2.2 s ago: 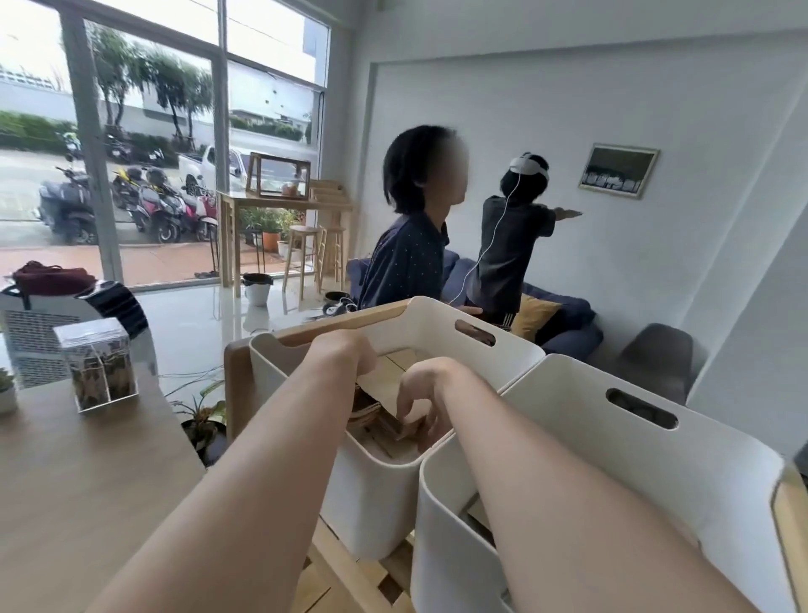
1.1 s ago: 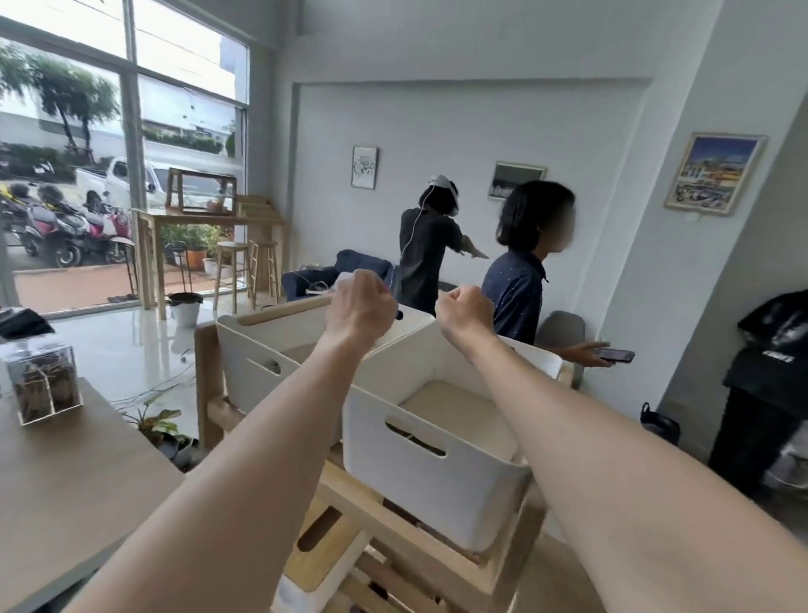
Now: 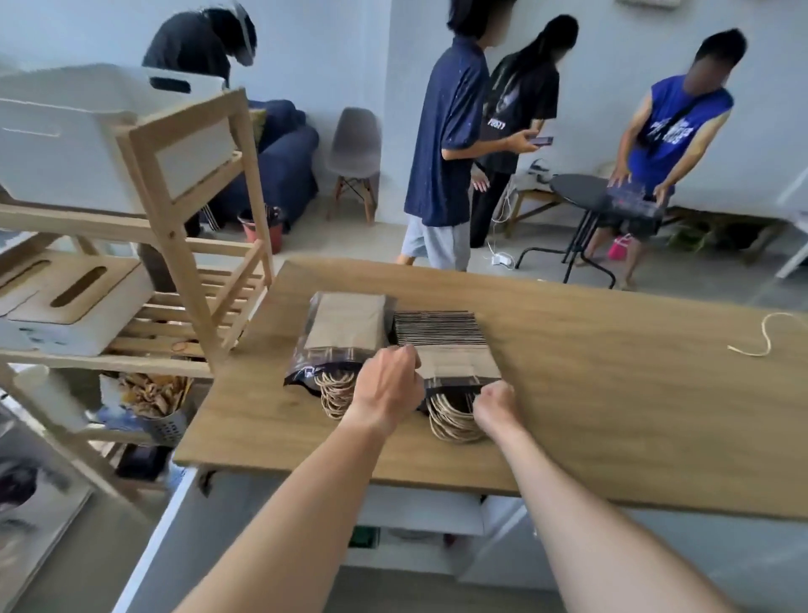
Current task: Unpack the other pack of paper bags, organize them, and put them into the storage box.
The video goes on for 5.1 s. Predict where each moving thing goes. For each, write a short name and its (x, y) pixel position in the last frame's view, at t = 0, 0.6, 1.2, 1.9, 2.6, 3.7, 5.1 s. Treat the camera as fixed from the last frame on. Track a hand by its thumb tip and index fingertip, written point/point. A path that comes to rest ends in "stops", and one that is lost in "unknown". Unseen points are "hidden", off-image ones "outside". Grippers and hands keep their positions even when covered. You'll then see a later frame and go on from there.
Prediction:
plastic pack of large paper bags: (442, 354) (442, 362) (438, 376) (437, 383) (437, 384) (437, 380) (428, 378)
stack of large brown paper bags: hidden hidden hidden hidden hidden (433, 434) (415, 430)
left hand: (408, 370)/(414, 365) (469, 416)/(467, 407) (470, 431)/(451, 434) (440, 448)/(446, 446) (476, 457)/(460, 452) (462, 511)/(445, 511) (410, 492)/(424, 457)
right hand: (485, 405)/(473, 409) (503, 429)/(482, 416) (482, 412)/(483, 422) (474, 413)/(483, 425) (480, 411)/(449, 441) (466, 428)/(473, 455) (464, 423)/(433, 458)

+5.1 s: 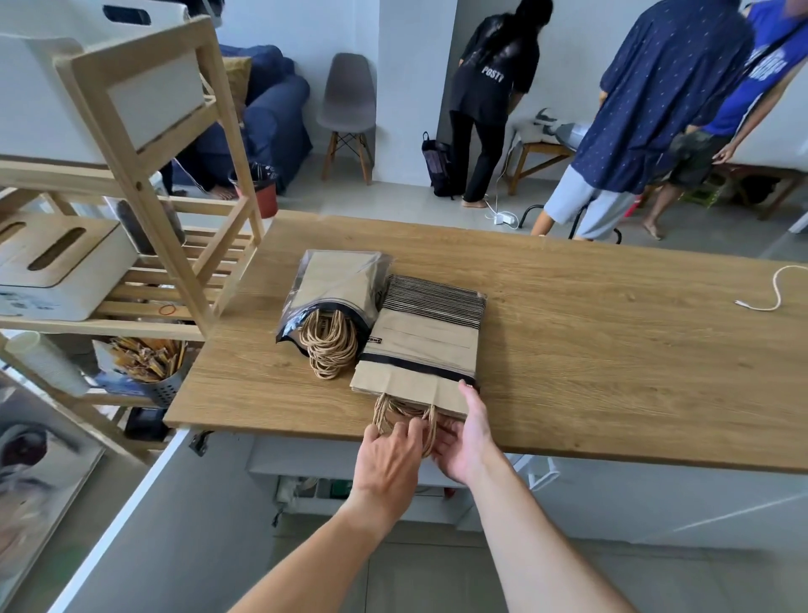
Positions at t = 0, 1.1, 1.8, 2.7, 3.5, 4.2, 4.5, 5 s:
plastic pack of large paper bags: (423, 336) (416, 338) (408, 331) (472, 322) (482, 322) (459, 337) (444, 336) (435, 338)
stack of large brown paper bags: (407, 387) (395, 388) (408, 399) (455, 419) (461, 419) (450, 434) (434, 442) (423, 457)
left hand: (402, 448)/(416, 414) (404, 441)/(383, 462) (367, 382)/(364, 368) (427, 344)/(405, 353) (444, 371)/(412, 391) (429, 403)/(400, 406) (416, 415)/(391, 412) (404, 428)/(389, 429)
right hand: (457, 379)/(426, 415) (446, 388)/(433, 405) (426, 386)/(442, 394) (473, 422)/(492, 418) (509, 394)/(502, 413) (495, 416)/(477, 420) (489, 399)/(471, 412) (472, 389)/(483, 397)

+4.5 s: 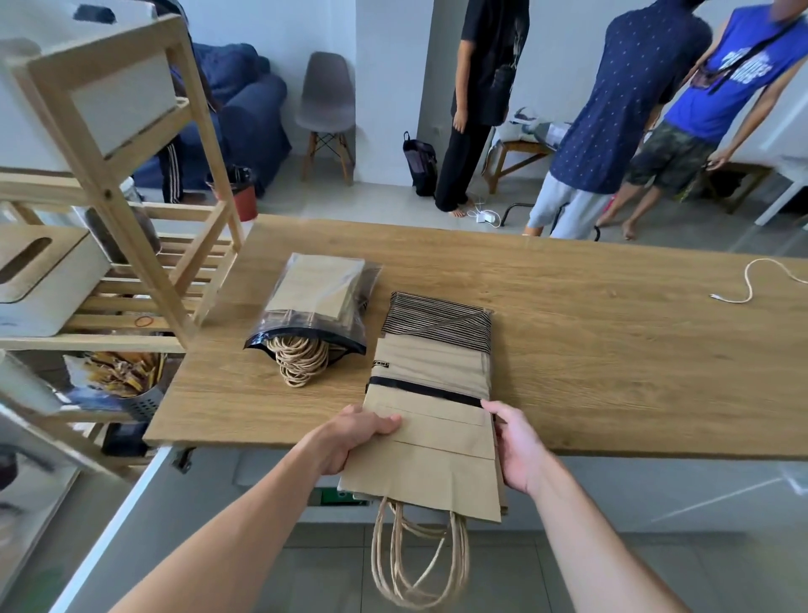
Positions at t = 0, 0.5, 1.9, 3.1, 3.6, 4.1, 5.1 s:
plastic pack of large paper bags: (434, 346) (428, 345) (436, 351) (414, 314) stops
stack of large brown paper bags: (425, 449) (415, 464) (342, 393) (386, 385) (364, 354) (354, 358) (365, 345)
left hand: (407, 423)/(381, 419) (395, 436)/(380, 437) (308, 389)/(314, 408) (350, 375)/(359, 395) (361, 361)/(358, 367) (345, 318)/(350, 321) (345, 323)/(362, 300)
right hand: (479, 402)/(462, 416) (462, 393)/(472, 400) (452, 444)/(440, 434) (450, 336)/(431, 342) (373, 338)/(375, 348) (365, 289)/(366, 318) (378, 287)/(365, 315)

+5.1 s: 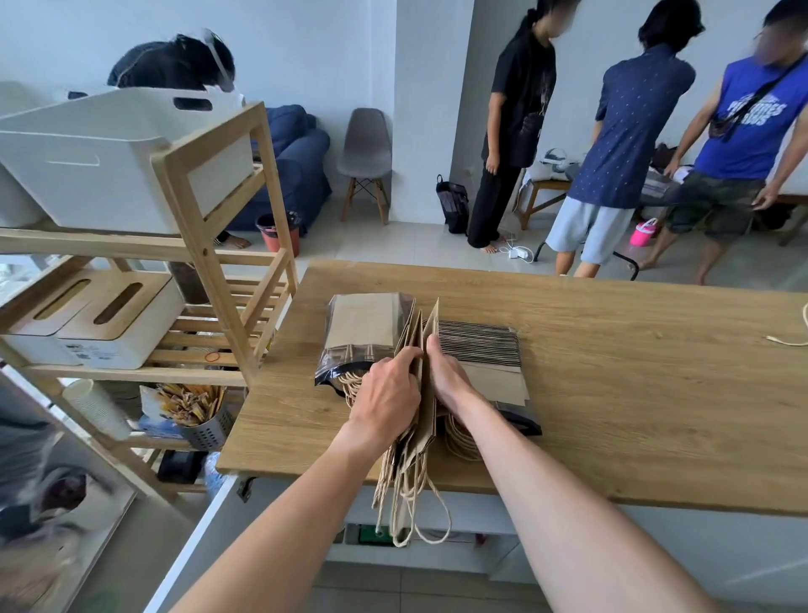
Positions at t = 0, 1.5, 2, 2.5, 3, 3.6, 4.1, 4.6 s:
stack of large brown paper bags: (419, 386) (409, 392) (400, 402) (396, 374) (381, 403) (380, 405) (384, 413) (390, 378)
left hand: (403, 366)/(417, 344) (411, 384)/(397, 372) (319, 420)/(322, 432) (339, 394)/(336, 362) (324, 428)/(319, 398) (297, 378)/(322, 399) (311, 372)/(336, 407) (323, 329)/(327, 350)
right hand: (431, 331)/(416, 357) (444, 387)/(433, 337) (439, 384)/(437, 388) (415, 392)/(437, 374) (396, 409)/(417, 383) (431, 401)/(428, 398) (446, 364)/(405, 407) (454, 344)/(454, 339)

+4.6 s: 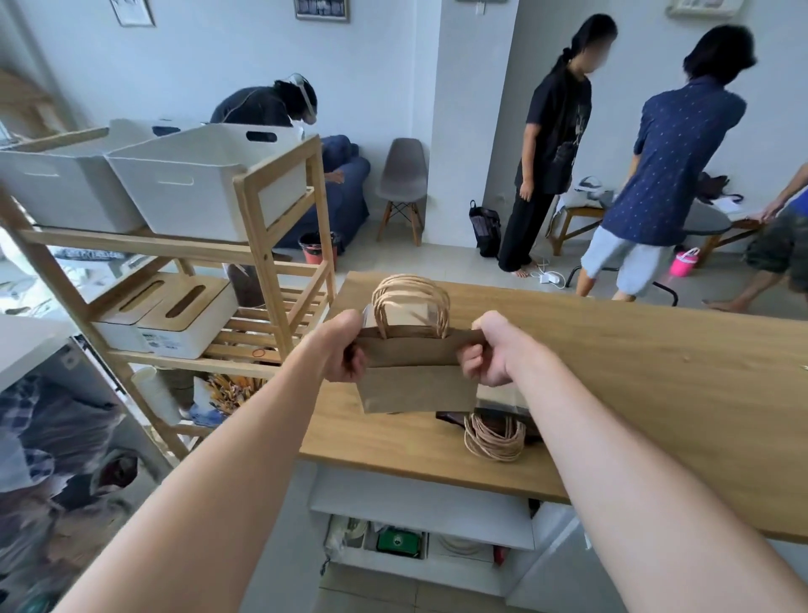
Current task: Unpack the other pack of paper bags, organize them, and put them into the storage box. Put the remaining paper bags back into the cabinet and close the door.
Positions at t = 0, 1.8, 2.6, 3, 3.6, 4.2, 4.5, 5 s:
plastic pack of small paper bags: (404, 315) (404, 315) (404, 315) (404, 315) (404, 315) (404, 315) (395, 336) (394, 337)
stack of large brown paper bags: (415, 368) hidden (218, 176) (206, 175) (219, 159) hidden hidden hidden

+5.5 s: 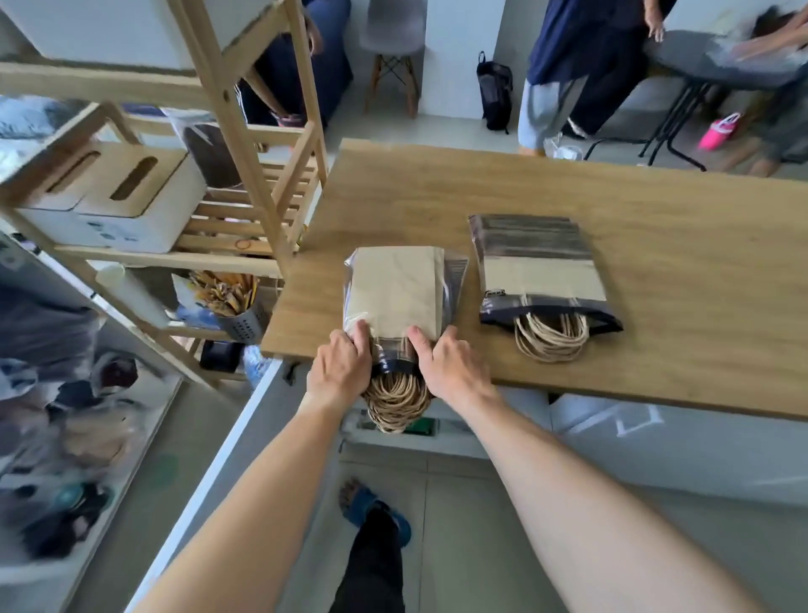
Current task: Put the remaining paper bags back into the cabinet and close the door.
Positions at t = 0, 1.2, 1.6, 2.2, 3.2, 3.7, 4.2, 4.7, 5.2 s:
plastic pack of small paper bags: (399, 310) (384, 410) (378, 399) (370, 386) (377, 378) stops
plastic pack of large paper bags: (539, 272) (539, 272) (539, 272) (539, 272) (533, 265) (538, 288) (499, 395) (458, 463) (453, 377)
left hand: (352, 334)/(355, 329) (358, 422)/(358, 424) unknown
right hand: (411, 325)/(444, 344) (397, 421)/(421, 409) unknown

